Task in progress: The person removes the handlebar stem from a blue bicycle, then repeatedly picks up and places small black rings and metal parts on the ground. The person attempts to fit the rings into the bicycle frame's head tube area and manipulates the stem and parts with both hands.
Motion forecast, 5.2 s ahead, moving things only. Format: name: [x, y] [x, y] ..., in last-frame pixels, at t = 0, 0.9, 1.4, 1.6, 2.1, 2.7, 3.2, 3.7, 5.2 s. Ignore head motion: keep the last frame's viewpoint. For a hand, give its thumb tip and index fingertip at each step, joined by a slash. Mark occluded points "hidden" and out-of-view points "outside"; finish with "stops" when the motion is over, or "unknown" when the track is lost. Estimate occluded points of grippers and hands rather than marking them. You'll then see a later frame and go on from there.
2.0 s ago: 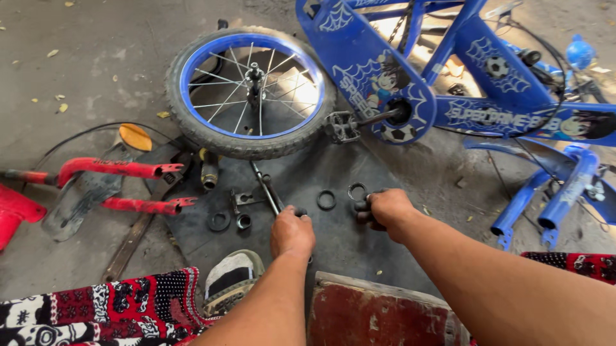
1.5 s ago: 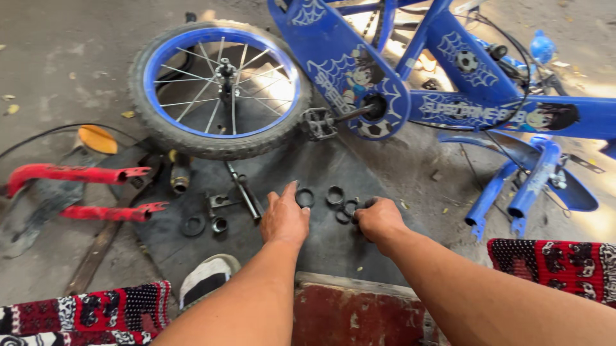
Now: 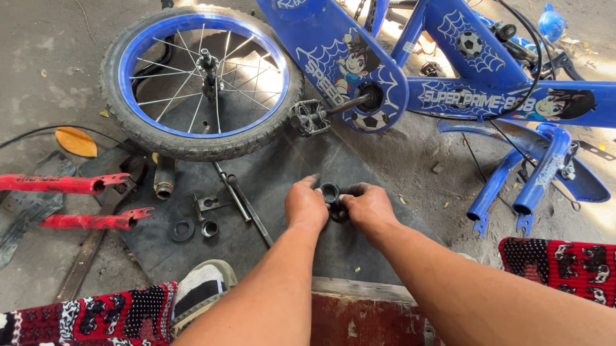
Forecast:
black headset cup: [329, 192] [329, 192] [329, 192] [329, 192] [329, 192] [336, 190] [340, 186] [352, 187] [572, 194]
black headset cup: hidden [319, 183] [320, 182] [322, 183] [315, 184] [316, 189] [316, 192] [337, 192] [511, 181]
left hand: [318, 190]/[317, 178] [323, 188]/[321, 183] [324, 185]/[317, 175] [326, 189]/[318, 176] [311, 182]/[304, 179] [304, 182]/[306, 178] [309, 189]/[308, 183] [335, 183]/[340, 178] [517, 175]/[516, 170]
right hand: [342, 197]/[344, 193] [345, 196]/[346, 193] [345, 194]/[346, 190] [346, 196]/[345, 191] [356, 194]/[360, 185] [332, 204]/[346, 178] [333, 199]/[351, 182] [351, 203]/[356, 185] [572, 209]/[577, 205]

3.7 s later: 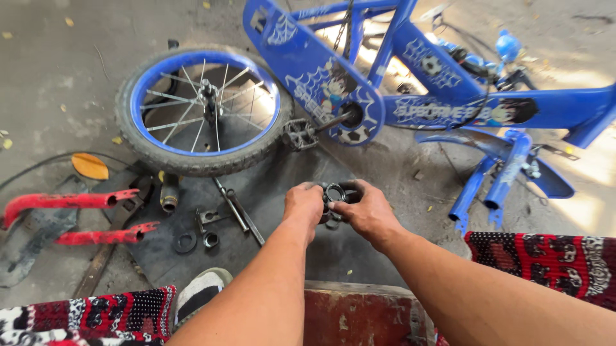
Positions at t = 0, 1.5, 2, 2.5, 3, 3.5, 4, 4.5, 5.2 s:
black headset cup: [335, 193] [524, 189] [555, 164] [582, 143] [588, 120] outside outside outside outside
black headset cup: [322, 200] [469, 179] [473, 162] [525, 155] [564, 58] hidden hidden hidden hidden
left hand: [319, 189]/[324, 186] [461, 166]/[461, 163] [469, 156]/[471, 150] [521, 138]/[520, 135] [573, 60]/[565, 56] [581, 58]/[568, 60] [591, 61]/[583, 70] [588, 66]/[573, 73] [581, 66]/[575, 72]
right hand: [332, 205]/[338, 190] [504, 189]/[512, 188] [517, 166]/[508, 170] [554, 147]/[565, 149] [568, 126]/[568, 134] outside outside outside outside

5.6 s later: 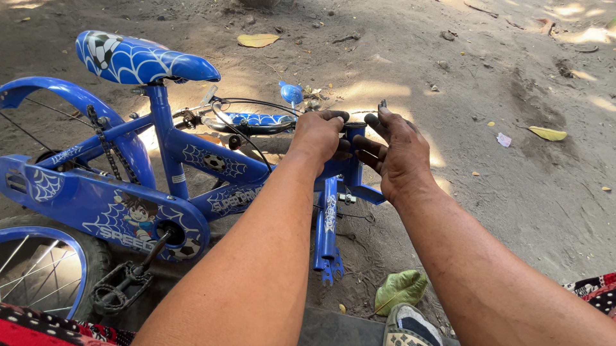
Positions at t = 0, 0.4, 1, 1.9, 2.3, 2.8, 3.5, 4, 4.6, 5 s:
black headset cup: [383, 105] [386, 103] [387, 135] [388, 173] [386, 170] [389, 169] [379, 168] [363, 120] [355, 118] [356, 121]
left hand: [341, 119]/[347, 117] [352, 127]/[353, 118] [334, 183]/[336, 187] [341, 171]/[354, 174] [342, 167]/[353, 170] [342, 167]/[353, 171] [343, 171]/[353, 177] [343, 176]/[352, 183] stops
right hand: [386, 112]/[382, 114] [387, 108]/[384, 112] [390, 160]/[383, 168] [395, 162]/[388, 170] [392, 159]/[385, 170] [394, 159]/[386, 168] [379, 164]/[375, 166] [361, 128]/[368, 119] [359, 121]/[356, 116] [361, 129]/[358, 119]

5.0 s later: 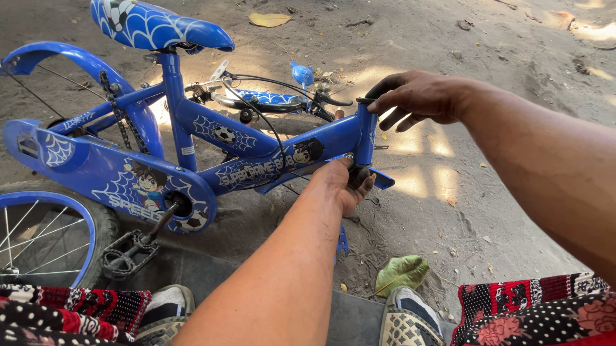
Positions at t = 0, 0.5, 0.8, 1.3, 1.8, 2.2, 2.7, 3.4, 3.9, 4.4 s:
black headset cup: [359, 174] [358, 178] [355, 179] [359, 176] [362, 177] [363, 176] [363, 175] [363, 174] [371, 184] [370, 186]
left hand: [348, 158]/[360, 166] [347, 161]/[359, 168] [346, 163]/[358, 169] [349, 164]/[360, 168] [350, 162]/[361, 168] [350, 161]/[361, 169] [350, 159]/[364, 168] [349, 162]/[360, 170] [339, 197]/[321, 188] [350, 175]/[345, 182]
right hand: [370, 110]/[367, 101] [371, 99]/[366, 100] [372, 88]/[370, 98] [386, 165]/[380, 174] [377, 161]/[372, 171] [377, 160]/[371, 171] [377, 160]/[371, 170] [377, 161]/[372, 171] [368, 175]/[366, 183] [368, 176]/[367, 184]

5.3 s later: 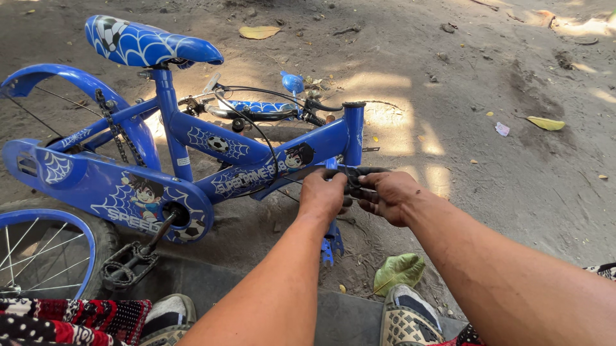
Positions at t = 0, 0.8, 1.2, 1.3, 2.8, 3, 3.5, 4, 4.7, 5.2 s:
black headset cup: [351, 178] [350, 173] [352, 174] [351, 173] [332, 197] [314, 210] [270, 270] [266, 309] [267, 314] [261, 317]
thin black ring: hidden hidden hidden hidden [210, 334] [210, 334] [210, 334] [210, 334] [224, 315] [228, 302]
left hand: [344, 175]/[341, 174] [341, 178]/[337, 171] [341, 167]/[342, 166] [339, 164]/[342, 166] [324, 193]/[326, 194] [305, 208]/[307, 205] [236, 271]/[245, 265] [226, 331]/[205, 311] [227, 304]/[213, 302] [233, 293]/[237, 295]
right hand: [361, 177]/[359, 174] [366, 170]/[360, 171] [366, 170]/[364, 164] [367, 167]/[365, 162] [347, 193]/[346, 189] [328, 206]/[325, 205] [281, 266]/[280, 265] [273, 304]/[274, 300] [273, 311]/[275, 308] [270, 314]/[270, 308]

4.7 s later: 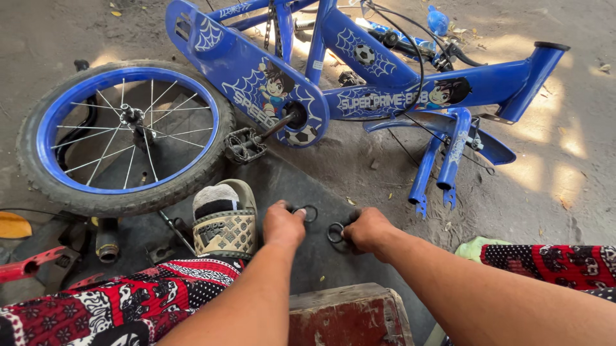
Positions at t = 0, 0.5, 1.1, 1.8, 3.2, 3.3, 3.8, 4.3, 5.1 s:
black headset cup: [336, 233] [330, 233] [332, 235] [336, 208] [345, 200] [345, 202] [355, 229] [354, 220] [354, 214]
thin black ring: [308, 213] [317, 203] [313, 208] [316, 201] [342, 200] [343, 203] hidden hidden hidden
left hand: [304, 209]/[290, 205] [312, 202]/[315, 205] [309, 205]/[297, 207] [309, 198]/[290, 199] [339, 190]/[333, 195] [341, 194]/[336, 197] [344, 217]/[342, 222] [341, 213]/[349, 218] [342, 205]/[344, 209]
right hand: [343, 232]/[343, 230] [341, 233]/[338, 229] [338, 227]/[342, 237] [339, 214]/[340, 214] [348, 205]/[353, 199] [353, 203]/[355, 200] [359, 224]/[358, 221] [361, 214]/[363, 211] [359, 208]/[363, 206]

